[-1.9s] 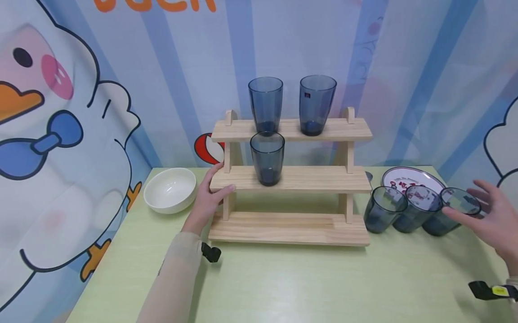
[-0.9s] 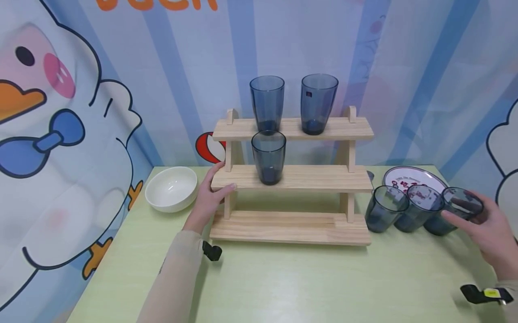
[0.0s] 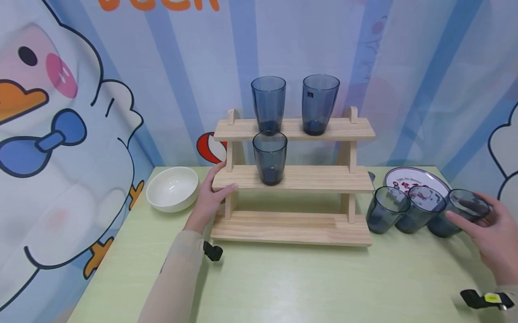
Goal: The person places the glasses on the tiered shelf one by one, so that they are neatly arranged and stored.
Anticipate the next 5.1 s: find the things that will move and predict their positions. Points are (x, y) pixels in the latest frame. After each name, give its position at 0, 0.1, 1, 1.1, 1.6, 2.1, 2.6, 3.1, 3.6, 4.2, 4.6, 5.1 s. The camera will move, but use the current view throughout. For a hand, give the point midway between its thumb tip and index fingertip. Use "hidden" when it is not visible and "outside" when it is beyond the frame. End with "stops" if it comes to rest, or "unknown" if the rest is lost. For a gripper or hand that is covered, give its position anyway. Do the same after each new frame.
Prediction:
blue-gray glass tumbler: (457, 213) (461, 212) (482, 194) (478, 191) (443, 178) (398, 166) (366, 162) (337, 160) (325, 159) (319, 158) stops
right hand: (446, 197) (449, 197) (477, 179) (473, 176) (432, 163) (387, 154) (357, 150) (329, 148) (318, 145) (312, 142) stops

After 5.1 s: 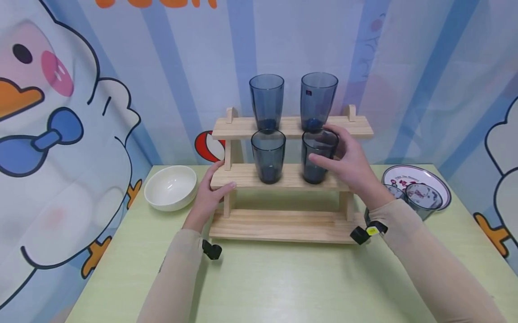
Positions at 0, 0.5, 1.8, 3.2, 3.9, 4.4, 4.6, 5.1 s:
blue-gray glass tumbler: (421, 202) (421, 202) (421, 202) (417, 207) (418, 207) (420, 212) (423, 215) (429, 222)
right hand: (312, 141) (327, 142) (411, 163) (405, 190) (402, 192) (407, 195) (409, 199) (416, 204)

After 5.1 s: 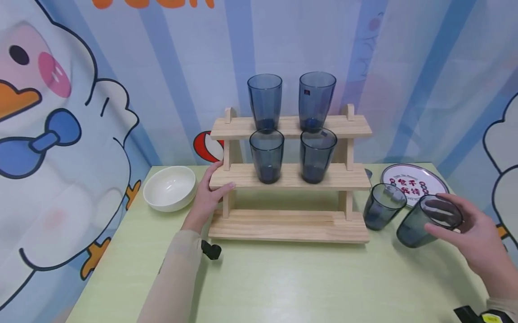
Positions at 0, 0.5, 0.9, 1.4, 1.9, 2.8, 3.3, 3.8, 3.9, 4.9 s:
blue-gray glass tumbler: (428, 221) (410, 221) (371, 218) (328, 212) (296, 210) (269, 208) stops
right hand: (415, 203) (395, 206) (359, 203) (318, 199) (289, 199) (263, 198) (262, 198) (262, 198) (262, 198) (285, 198)

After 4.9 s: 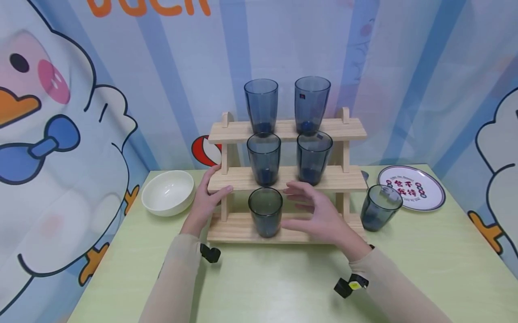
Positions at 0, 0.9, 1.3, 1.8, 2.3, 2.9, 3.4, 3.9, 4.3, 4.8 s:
right hand: (282, 200) (343, 197) (361, 192) (370, 190) (371, 190) (369, 192) (371, 193) (374, 193) (378, 195) (380, 193)

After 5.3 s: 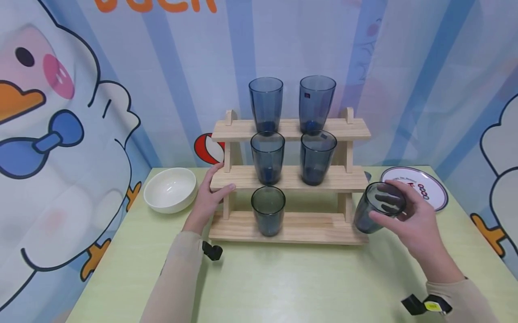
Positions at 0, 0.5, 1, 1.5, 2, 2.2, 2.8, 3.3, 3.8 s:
blue-gray glass tumbler: (379, 207) (355, 207) (333, 209) (323, 210) (319, 210) stops
right hand: (367, 194) (346, 194) (326, 196) (315, 197) (311, 197) stops

